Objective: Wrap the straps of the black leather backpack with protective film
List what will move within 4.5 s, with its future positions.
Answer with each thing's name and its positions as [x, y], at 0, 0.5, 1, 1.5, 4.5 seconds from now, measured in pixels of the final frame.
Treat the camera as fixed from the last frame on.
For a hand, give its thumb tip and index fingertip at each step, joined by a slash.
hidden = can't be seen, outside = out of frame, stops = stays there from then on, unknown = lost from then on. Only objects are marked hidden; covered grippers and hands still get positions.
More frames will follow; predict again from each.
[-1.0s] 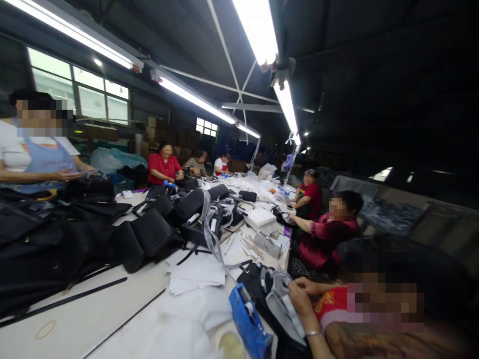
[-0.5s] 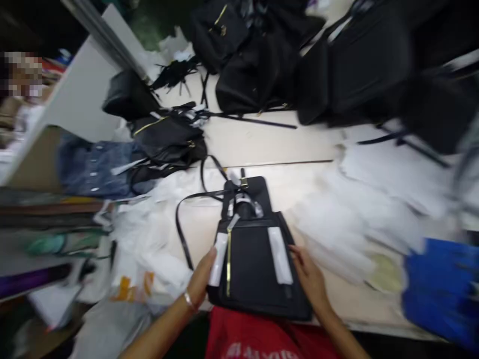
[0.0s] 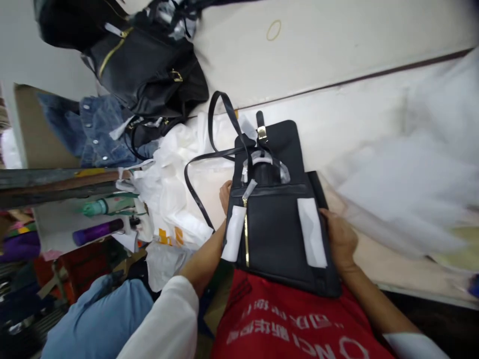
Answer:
black leather backpack: [275, 219] [274, 221] [269, 227] [254, 241] [303, 252]
left hand: [237, 192]/[237, 186] [236, 192]/[236, 187] [227, 202]/[232, 197] [207, 190]/[208, 177] unknown
right hand: [325, 223]/[320, 213] [325, 223]/[319, 213] [331, 242]/[323, 233] [292, 282]/[316, 255] [387, 287]/[394, 263]

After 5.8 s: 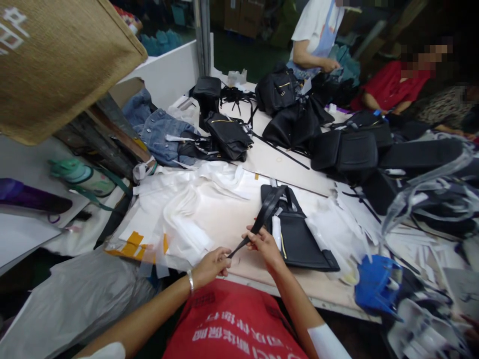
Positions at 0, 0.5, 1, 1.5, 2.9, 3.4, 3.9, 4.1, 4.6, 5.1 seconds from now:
translucent protective film sleeve: hidden hidden hidden hidden hidden hidden hidden [200, 244] [204, 240] [213, 235]
left hand: [231, 261]/[231, 252] [228, 261]/[225, 260] [234, 249]/[227, 249] [234, 253]/[232, 255] [238, 252]/[232, 256] [215, 258]/[213, 268] [198, 245]/[201, 242] [201, 242]/[208, 235] [207, 235]/[205, 238] [211, 238]/[208, 234]

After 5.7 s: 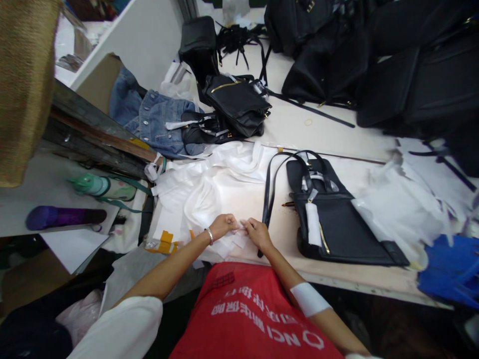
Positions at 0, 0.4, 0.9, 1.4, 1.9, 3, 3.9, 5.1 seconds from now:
left hand: [240, 227]/[236, 228] [232, 224]/[231, 227] [235, 234]/[234, 235] [234, 232]/[233, 233] [233, 230]/[232, 232] [242, 235]/[241, 236] [240, 240]/[239, 239] [242, 230]/[240, 231]
right hand: [245, 222]/[247, 231] [246, 242]/[244, 239] [248, 233]/[249, 230] [247, 232]/[251, 240] [245, 232]/[244, 225] [249, 227]/[250, 236] [248, 228]/[251, 234] [250, 238]/[249, 235]

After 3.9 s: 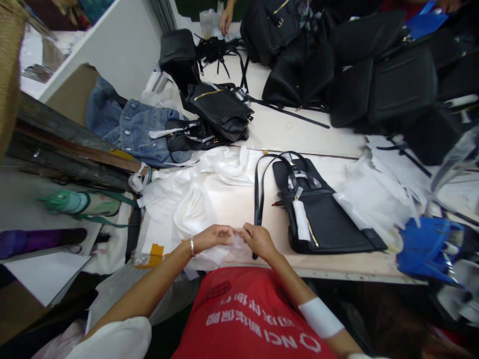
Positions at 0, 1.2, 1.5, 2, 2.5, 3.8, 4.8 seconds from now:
translucent protective film sleeve: [237, 239] [236, 237] [236, 239] [236, 241] [234, 233] [239, 233] [251, 234]
left hand: [233, 243]/[232, 243] [234, 233]/[233, 235] [235, 235]/[233, 237] [232, 236]/[231, 238] [234, 231]/[233, 232] [236, 230]/[236, 232] [247, 235]/[246, 237]
right hand: [241, 231]/[244, 237] [243, 240]/[242, 237] [242, 239]/[242, 241] [254, 239]/[255, 242] [258, 240]/[262, 241] [258, 221]/[261, 226] [263, 228]/[265, 229]

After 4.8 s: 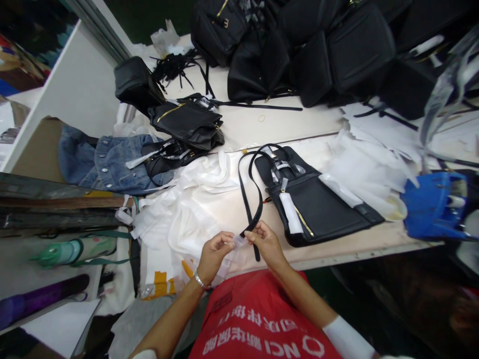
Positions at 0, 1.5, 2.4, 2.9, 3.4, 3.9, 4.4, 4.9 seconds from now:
left hand: [234, 244]/[234, 246] [243, 243]/[245, 245] [243, 239]/[244, 242] [241, 234]/[240, 236] [231, 234]/[232, 239] [228, 237]/[229, 244] [230, 237]/[232, 241] [236, 245]/[236, 247]
right hand: [248, 233]/[251, 233] [250, 229]/[253, 228] [251, 218]/[248, 221] [255, 244]/[259, 238] [259, 227]/[264, 229] [252, 223]/[256, 228] [249, 226]/[253, 230] [247, 233]/[248, 236]

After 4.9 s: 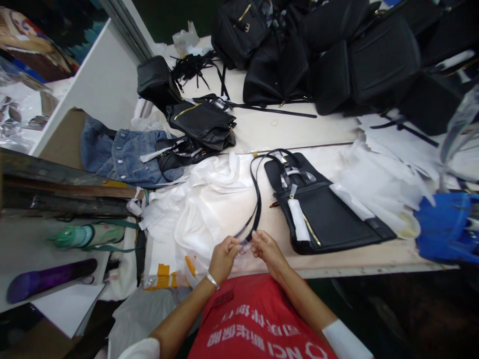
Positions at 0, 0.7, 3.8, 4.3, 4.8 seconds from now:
black leather backpack: [317, 207] [317, 205] hidden hidden [384, 267]
translucent protective film sleeve: [244, 247] [248, 243] hidden hidden [305, 350]
left hand: [241, 246]/[241, 248] [245, 243]/[244, 245] [191, 299]/[185, 266] unknown

